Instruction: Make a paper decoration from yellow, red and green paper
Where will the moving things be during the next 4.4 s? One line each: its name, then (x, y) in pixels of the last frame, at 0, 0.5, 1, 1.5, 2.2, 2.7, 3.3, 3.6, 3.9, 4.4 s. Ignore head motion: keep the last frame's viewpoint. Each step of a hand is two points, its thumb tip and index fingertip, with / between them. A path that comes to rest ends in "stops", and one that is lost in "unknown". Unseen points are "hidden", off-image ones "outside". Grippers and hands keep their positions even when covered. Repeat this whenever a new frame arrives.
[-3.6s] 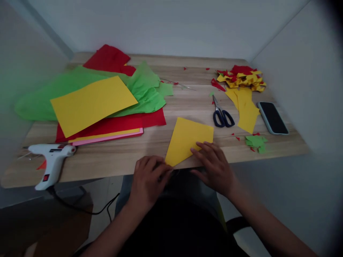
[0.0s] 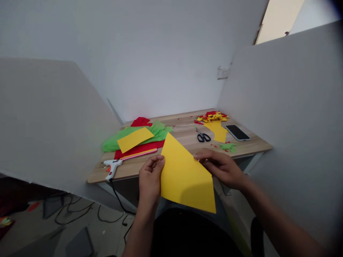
angled piece of yellow paper: (185, 176) (190, 168) (185, 167) (190, 173) (178, 157) (178, 157) (183, 163) (179, 154) (177, 157) (184, 159)
left hand: (167, 160)/(163, 159) (172, 168)/(168, 160) (172, 168)/(170, 168) (166, 180)/(163, 169) (169, 171)/(169, 172) (169, 171)/(161, 173) (172, 171)/(165, 168) (153, 167)/(162, 162) (160, 173)/(163, 161) (167, 168)/(165, 169)
right hand: (204, 164)/(193, 159) (206, 162)/(205, 163) (206, 163)/(206, 166) (209, 174)/(207, 165) (204, 166)/(204, 168) (204, 165)/(207, 169) (202, 167)/(204, 169) (201, 169)/(201, 171) (201, 163)/(203, 166) (203, 160)/(202, 161)

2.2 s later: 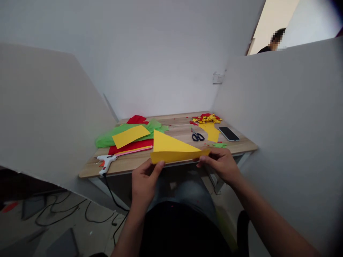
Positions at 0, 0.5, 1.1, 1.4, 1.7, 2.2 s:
angled piece of yellow paper: (174, 149) (174, 150) (178, 154) (175, 147) (173, 150) (179, 153)
left hand: (165, 162)/(165, 164) (164, 161)/(157, 165) (168, 162)/(161, 160) (150, 158)/(158, 155) (156, 165)/(159, 155) (163, 160)/(160, 162)

